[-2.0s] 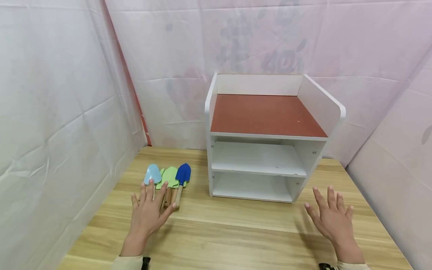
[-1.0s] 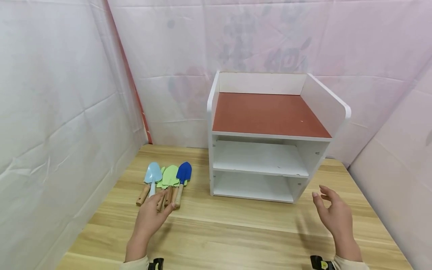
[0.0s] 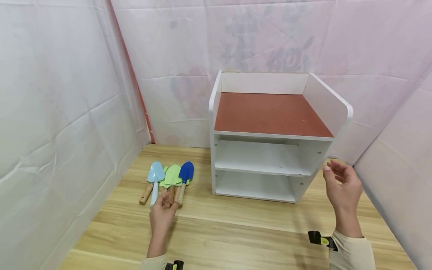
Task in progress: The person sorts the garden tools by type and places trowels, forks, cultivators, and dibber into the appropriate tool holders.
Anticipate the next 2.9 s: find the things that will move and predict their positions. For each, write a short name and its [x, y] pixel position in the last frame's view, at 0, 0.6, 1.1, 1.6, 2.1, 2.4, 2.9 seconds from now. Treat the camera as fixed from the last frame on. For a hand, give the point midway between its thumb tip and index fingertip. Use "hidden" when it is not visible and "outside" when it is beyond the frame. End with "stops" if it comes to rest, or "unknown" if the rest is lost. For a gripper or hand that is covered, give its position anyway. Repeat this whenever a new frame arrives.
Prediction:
left hand: [175, 199] [180, 195] [183, 196] [183, 197] [184, 199] [183, 198] [180, 192]
right hand: [336, 165] [342, 147] [343, 137] [338, 132] [336, 130] [339, 133] [339, 133]

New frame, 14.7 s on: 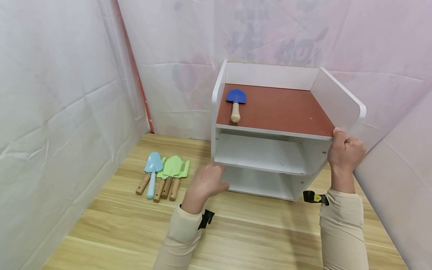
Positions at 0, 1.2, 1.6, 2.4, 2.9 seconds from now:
left hand: [231, 181] [194, 191] [181, 191] [167, 189] [169, 187]

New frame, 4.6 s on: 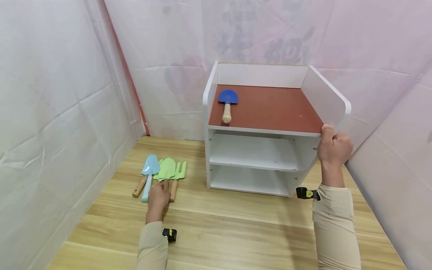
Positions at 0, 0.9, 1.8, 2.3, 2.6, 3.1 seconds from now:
left hand: [169, 189] [163, 187] [164, 186] [160, 187] [156, 189] [153, 191]

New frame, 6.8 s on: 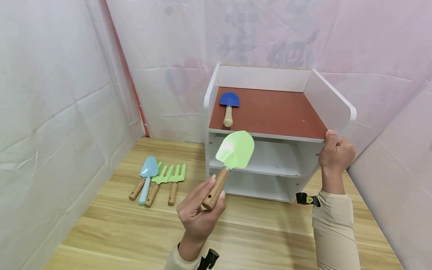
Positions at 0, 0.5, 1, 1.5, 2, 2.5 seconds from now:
green trowel with wooden handle: [227, 167] [237, 156] [251, 145] [259, 131] [264, 122] [261, 115]
left hand: [222, 189] [233, 176] [250, 161] [266, 142] [273, 127] [272, 120]

